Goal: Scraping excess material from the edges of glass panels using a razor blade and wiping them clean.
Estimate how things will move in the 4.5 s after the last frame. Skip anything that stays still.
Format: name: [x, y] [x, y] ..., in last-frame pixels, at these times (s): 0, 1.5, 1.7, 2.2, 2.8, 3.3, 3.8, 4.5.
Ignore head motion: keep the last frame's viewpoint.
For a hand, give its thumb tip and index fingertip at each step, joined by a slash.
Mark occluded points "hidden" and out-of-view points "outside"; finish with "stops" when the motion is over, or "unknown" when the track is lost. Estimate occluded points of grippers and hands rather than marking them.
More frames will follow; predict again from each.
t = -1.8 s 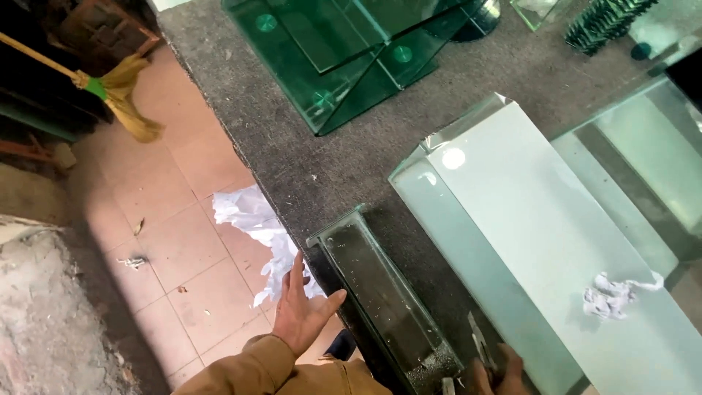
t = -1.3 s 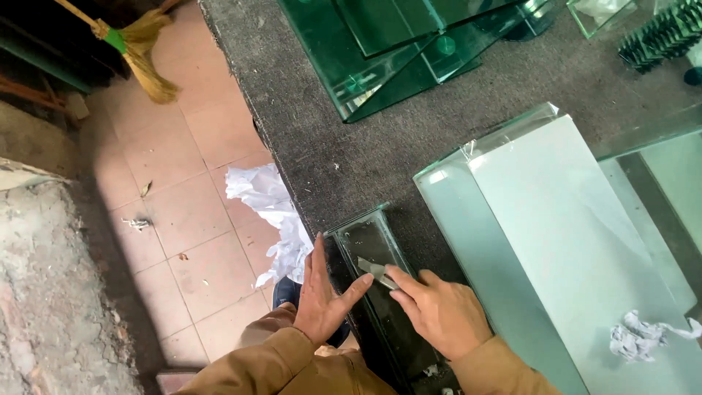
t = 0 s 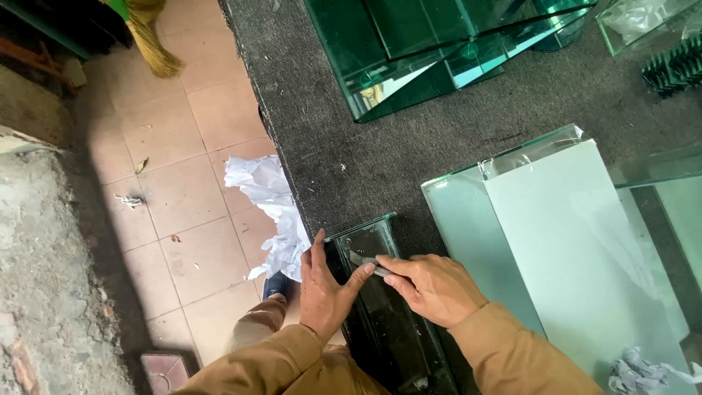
left hand: [371, 266]/[320, 230] [366, 254]/[325, 231] [374, 262]/[324, 232] [372, 260]/[324, 231] [371, 261]/[324, 232] [374, 256]/[329, 232] [371, 256]/[325, 234] [368, 249]/[313, 228]
right hand: [389, 278]/[378, 257] [379, 263]/[369, 246] [388, 271]/[374, 254] [386, 270]/[372, 255] [386, 271]/[371, 254] [388, 265]/[373, 253] [384, 266]/[371, 252] [382, 259]/[371, 245]

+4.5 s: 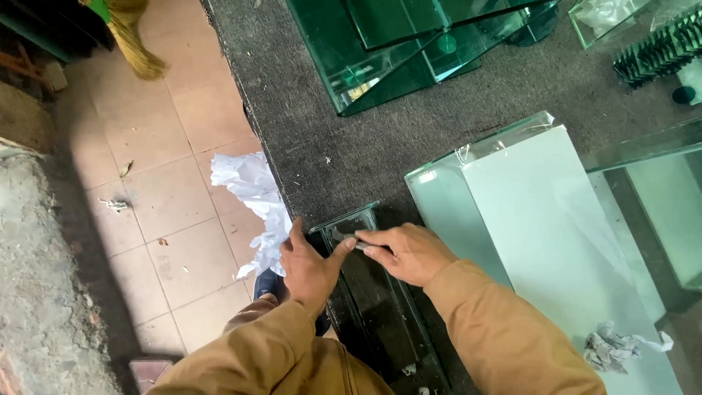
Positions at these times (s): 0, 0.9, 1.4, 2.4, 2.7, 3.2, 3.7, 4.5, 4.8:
metal utility knife: [360, 244] [353, 254] [354, 251] [368, 252] [367, 253] [371, 247] [377, 245] [376, 244] [370, 246]
left hand: [353, 238]/[299, 221] [351, 250]/[300, 223] [354, 249]/[299, 221] [345, 258]/[311, 221] [346, 258]/[312, 222] [347, 257]/[313, 221] stops
right hand: [367, 246]/[356, 234] [356, 270]/[356, 247] [357, 265]/[356, 244] [364, 264]/[370, 234] [370, 260]/[373, 236] [378, 260]/[376, 237] [382, 262]/[386, 259] [380, 265]/[383, 259] [382, 267]/[383, 249]

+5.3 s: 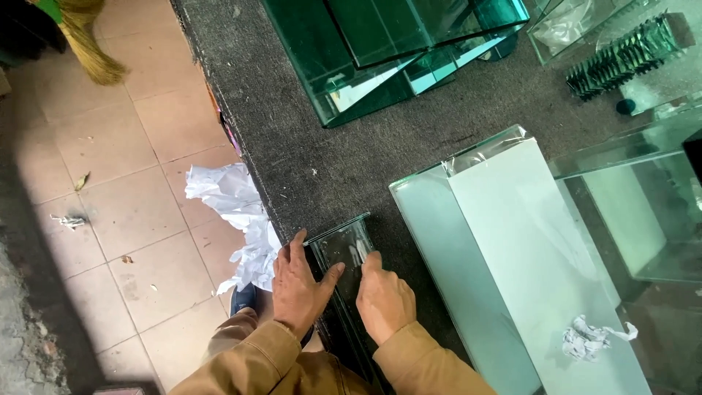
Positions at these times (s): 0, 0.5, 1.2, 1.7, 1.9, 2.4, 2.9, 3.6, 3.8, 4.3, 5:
metal utility knife: [364, 258] [354, 263] [344, 271] [357, 265] [362, 257] [352, 260] [343, 267] [344, 269] [335, 276] [331, 272] [340, 264]
left hand: [341, 265]/[303, 231] [341, 266]/[303, 231] [338, 285]/[300, 229] [337, 284]/[301, 232] [336, 284]/[302, 232] [337, 283]/[302, 232] [339, 282]/[299, 228] [336, 286]/[297, 229] stops
right hand: [372, 278]/[375, 258] [367, 283]/[365, 265] [352, 289]/[353, 287] [365, 281]/[366, 272] [370, 276]/[374, 255] [363, 275]/[362, 272] [358, 282]/[356, 269] [354, 288]/[356, 271] [345, 291]/[349, 289] [343, 288]/[348, 285] [352, 285]/[351, 285]

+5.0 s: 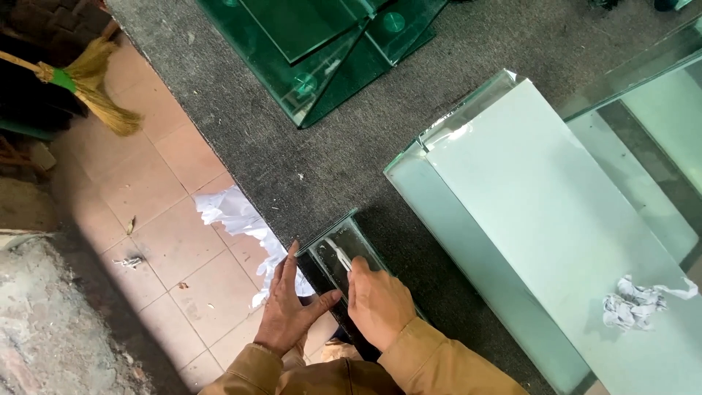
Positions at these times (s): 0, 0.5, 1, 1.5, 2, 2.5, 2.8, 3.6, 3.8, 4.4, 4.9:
metal utility knife: [347, 263] [342, 265] [339, 269] [345, 263] [413, 278] [425, 297] [429, 310] hidden hidden hidden hidden
crumpled white paper wad: [633, 305] [633, 305] [633, 305] [633, 305] [633, 305] [633, 305] [633, 306] [343, 232] [340, 235] [344, 235] [338, 243]
left hand: [338, 293]/[296, 241] [338, 293]/[296, 241] [337, 292]/[295, 241] [337, 293]/[294, 242] [340, 299]/[314, 280] [356, 287]/[343, 271] [358, 286]/[343, 275] [361, 305]/[325, 267] [362, 305]/[323, 265] [356, 308]/[319, 264] [364, 305]/[318, 260]
right hand: [358, 283]/[357, 284] [354, 285]/[355, 266] [350, 287]/[354, 286] [351, 281]/[355, 284] [412, 294]/[417, 292] [448, 324]/[450, 298] [605, 317]/[643, 282] [345, 245]/[343, 232] [346, 249]/[339, 236] [346, 237]/[348, 226] [341, 248]/[340, 233]

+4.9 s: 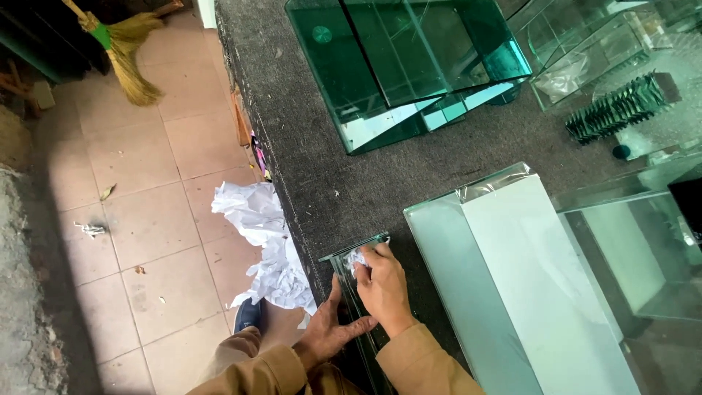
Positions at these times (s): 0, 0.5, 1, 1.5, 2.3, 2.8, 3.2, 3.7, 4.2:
crumpled white paper wad: [359, 259] [353, 268] [368, 295] [382, 337] outside outside [435, 387] [360, 241] [420, 286]
small narrow glass box: [376, 320] [376, 320] [376, 320] [372, 323] [376, 298] [396, 300] [378, 295] [386, 303] [377, 310]
left hand: [374, 318]/[331, 271] [373, 320]/[333, 272] [371, 323]/[333, 272] [354, 277]/[333, 269] [348, 236]/[351, 251] [375, 251]/[367, 237] [361, 253]/[349, 245] [358, 262]/[361, 254] [362, 249]/[362, 260]
right hand: [359, 265]/[360, 251] [361, 269]/[346, 256] [380, 298]/[361, 299] [404, 342]/[378, 338] outside outside outside/[437, 377] [362, 243]/[355, 238] [422, 301]/[428, 301]

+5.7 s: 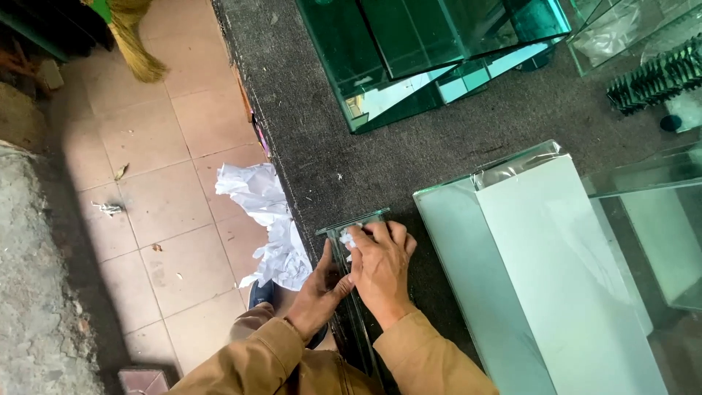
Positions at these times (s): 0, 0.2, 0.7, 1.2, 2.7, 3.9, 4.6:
crumpled white paper wad: [351, 239] [372, 233] [362, 234] [370, 234] [359, 277] [441, 325] [417, 339]
left hand: [354, 278]/[326, 238] [368, 300]/[330, 245] [367, 302]/[327, 247] [365, 303]/[329, 247] [363, 303]/[328, 248] [335, 278]/[302, 237] [335, 249]/[333, 215]
right hand: [351, 246]/[349, 230] [374, 244]/[380, 218] [370, 258]/[361, 228] [376, 249]/[371, 233] [360, 282]/[359, 283] [432, 329]/[437, 340] [409, 330]/[412, 319]

